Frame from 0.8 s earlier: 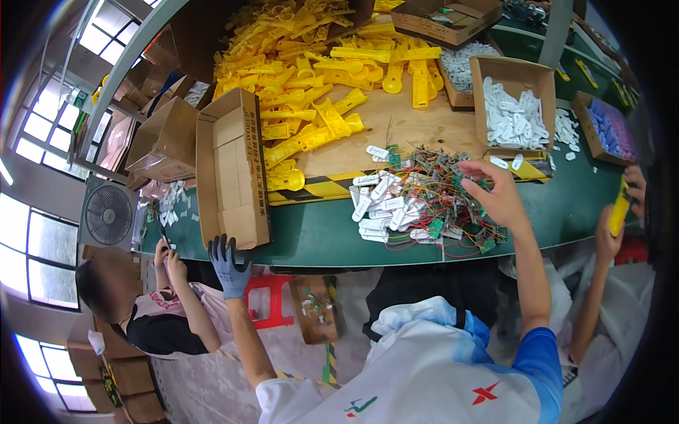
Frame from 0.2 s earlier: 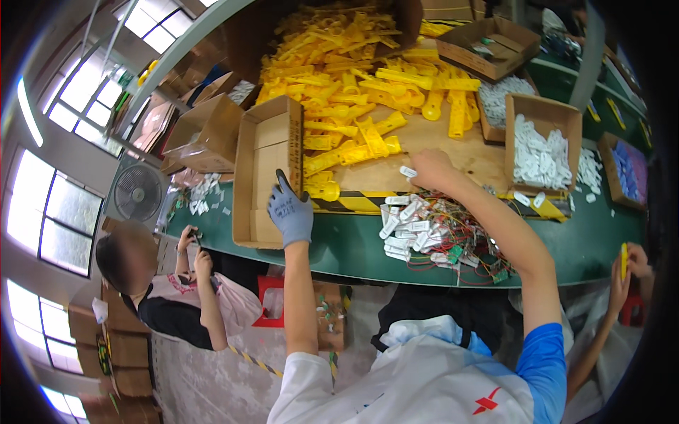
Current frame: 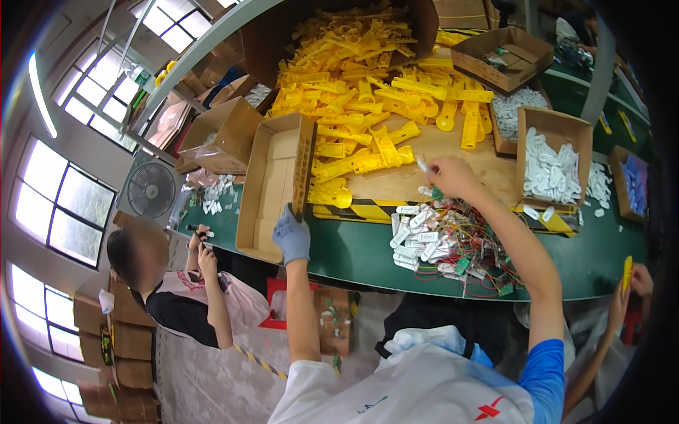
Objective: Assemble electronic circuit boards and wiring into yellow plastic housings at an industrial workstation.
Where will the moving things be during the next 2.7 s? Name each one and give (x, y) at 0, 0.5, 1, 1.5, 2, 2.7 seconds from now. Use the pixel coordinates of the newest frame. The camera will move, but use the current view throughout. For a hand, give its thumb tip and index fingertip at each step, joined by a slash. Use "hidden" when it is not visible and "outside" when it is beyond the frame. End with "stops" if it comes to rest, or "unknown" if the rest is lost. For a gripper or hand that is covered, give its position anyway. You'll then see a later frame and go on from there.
empty shallow cardboard box: (275, 187) (261, 189) stops
white module with wired circuit board: (422, 164) (475, 92) (518, 111) (488, 141) (498, 130) (493, 131)
yellow plastic housing: (385, 146) (385, 146) (380, 142) (432, 109) (434, 123) (436, 129)
left hand: (296, 219)/(287, 208) (289, 209)/(278, 199) (380, 147)/(368, 142) (457, 150)/(439, 126) (452, 137)/(434, 123) (448, 132)/(437, 119)
right hand: (428, 175)/(433, 173) (479, 98)/(469, 94) (517, 128)/(510, 110) (483, 156)/(484, 152) (494, 151)/(498, 148) (489, 149)/(486, 136)

